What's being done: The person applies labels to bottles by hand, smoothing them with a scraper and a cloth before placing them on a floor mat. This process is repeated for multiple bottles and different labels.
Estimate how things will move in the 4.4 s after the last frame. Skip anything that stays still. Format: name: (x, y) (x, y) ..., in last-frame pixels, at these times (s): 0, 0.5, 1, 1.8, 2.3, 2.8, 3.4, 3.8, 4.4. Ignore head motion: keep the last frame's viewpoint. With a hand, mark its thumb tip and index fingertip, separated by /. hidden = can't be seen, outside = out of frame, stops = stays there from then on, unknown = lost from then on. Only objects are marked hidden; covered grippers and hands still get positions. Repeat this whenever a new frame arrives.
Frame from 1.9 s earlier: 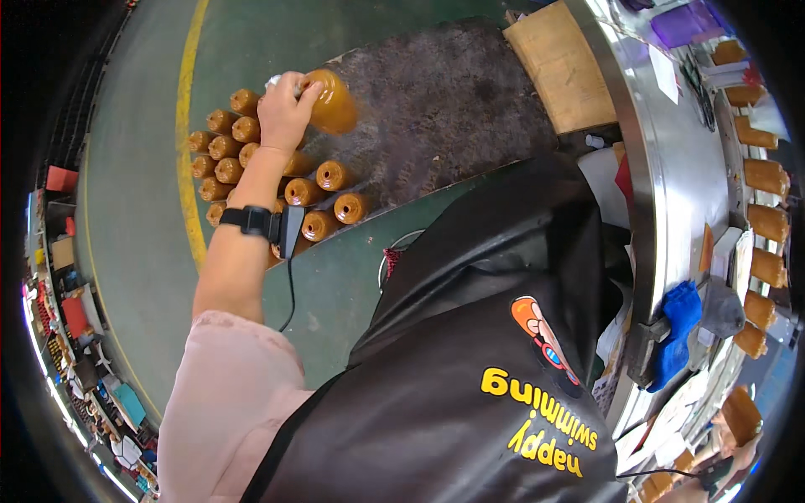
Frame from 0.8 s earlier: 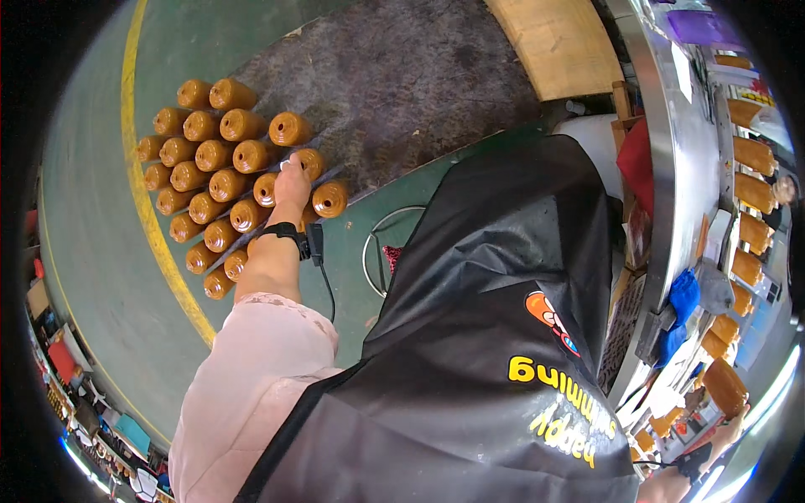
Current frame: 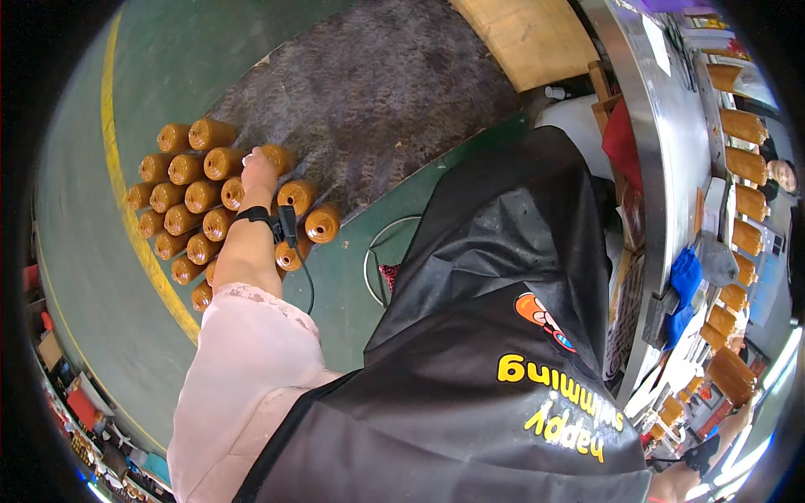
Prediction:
brown ceramic bottle: (732, 375) (729, 345) (688, 306) (703, 292) (688, 286) (687, 279) (694, 284) stops
gold character label with red emblem: hidden hidden hidden hidden hidden (712, 269) (733, 278) (717, 263) (737, 335)
left hand: (269, 158)/(261, 155) (333, 111)/(328, 91) (660, 335)/(717, 319) (683, 314)/(724, 304) (665, 310)/(702, 319) (666, 314)/(718, 274) (669, 312)/(723, 288) (668, 316)/(724, 279) (674, 326)/(720, 270)
right hand: (745, 398)/(757, 389) (753, 378)/(756, 371) (727, 294)/(714, 279) (729, 297)/(719, 275) (719, 241)/(717, 215) (712, 281)/(705, 285) (731, 290)/(729, 289) (716, 260)/(718, 258) (734, 332)/(734, 336)

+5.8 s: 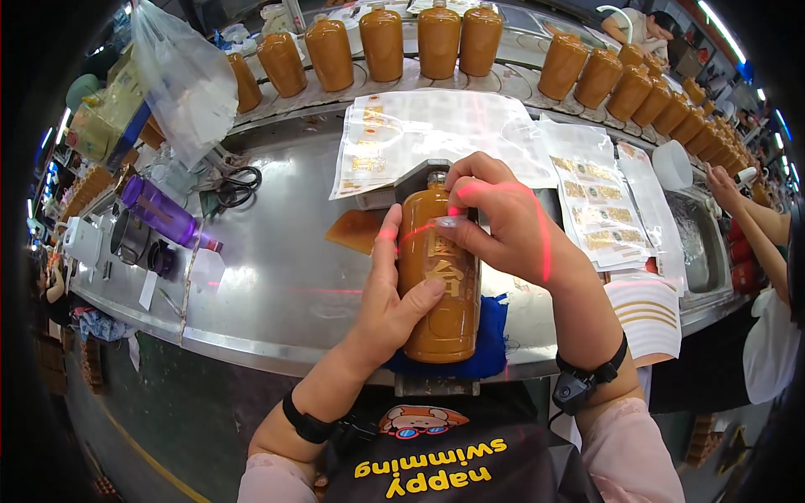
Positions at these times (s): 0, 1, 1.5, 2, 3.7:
brown ceramic bottle: (439, 273) (462, 281) stops
gold character label with red emblem: (443, 260) (470, 264) stops

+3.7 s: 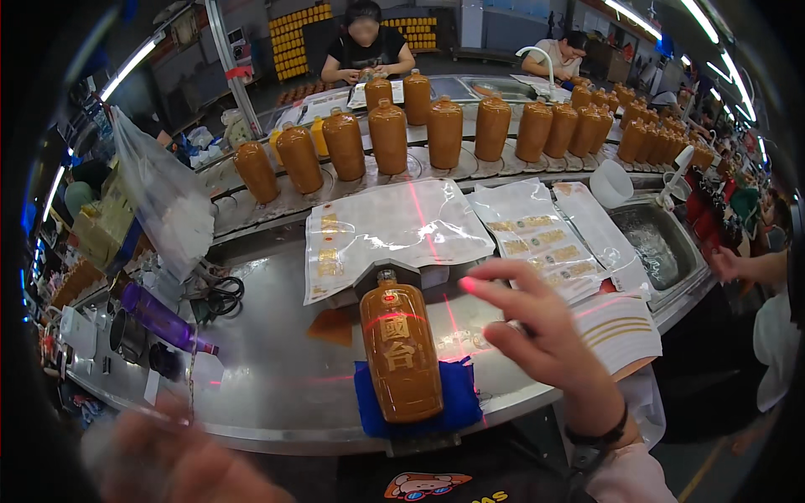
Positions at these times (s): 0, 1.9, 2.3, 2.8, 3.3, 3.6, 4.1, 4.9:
brown ceramic bottle: (400, 350) (387, 344) stops
gold character label with red emblem: (396, 336) (383, 327) stops
right hand: (490, 336)/(475, 285) (400, 339)/(386, 301) (406, 349)/(394, 304) (403, 358)/(400, 301) (400, 362)/(379, 321) (398, 360)/(382, 317) (398, 358)/(381, 311) (407, 371)/(392, 323)

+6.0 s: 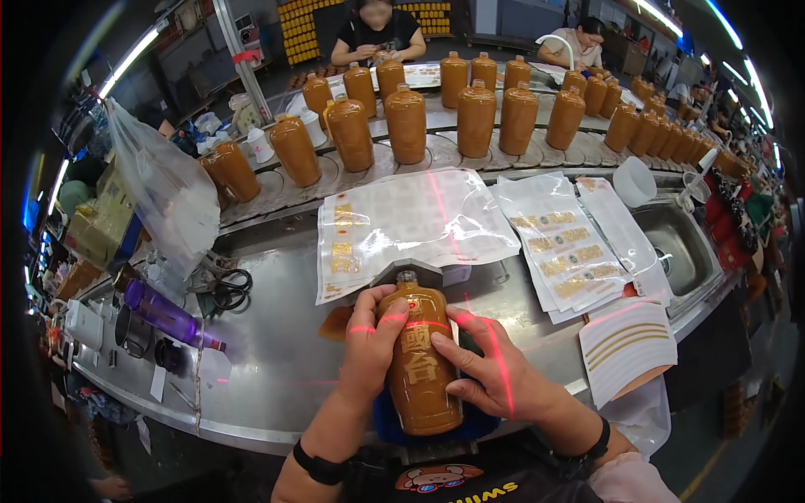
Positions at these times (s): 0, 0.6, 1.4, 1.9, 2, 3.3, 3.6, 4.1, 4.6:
brown ceramic bottle: (419, 357) (421, 358) (430, 353) (437, 343) (441, 335) (441, 328) (441, 330) (422, 352) (421, 360)
gold character label with red emblem: (418, 347) (419, 344) (434, 328) (439, 315) (442, 308) (443, 301) (445, 303) (421, 337) (418, 347)
left hand: (398, 304)/(396, 287) (403, 357)/(379, 312) (464, 410)/(403, 349) (467, 402)/(397, 344) (468, 400)/(401, 339) (468, 390)/(395, 327) (467, 393)/(394, 331) (445, 417)/(385, 355) (444, 446)/(391, 363)
right hand: (446, 390)/(435, 337) (457, 405)/(436, 363) (473, 385)/(472, 314) (493, 370)/(491, 308) (498, 364)/(494, 309) (495, 352)/(486, 311) (495, 357)/(486, 316) (468, 387)/(460, 335) (464, 407)/(450, 354)

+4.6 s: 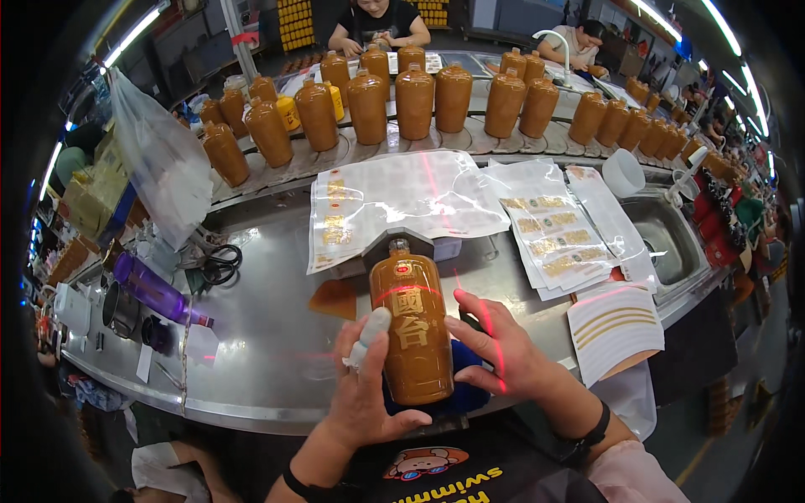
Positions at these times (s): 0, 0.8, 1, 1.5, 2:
left hand: (434, 417)/(381, 329) (401, 327)/(370, 281) (403, 325)/(369, 279) (400, 328)/(362, 279) (436, 402)/(429, 349)
right hand: (454, 378)/(440, 322) (444, 383)/(428, 329) (449, 379)/(436, 322) (450, 381)/(432, 335) (471, 345)/(453, 305)

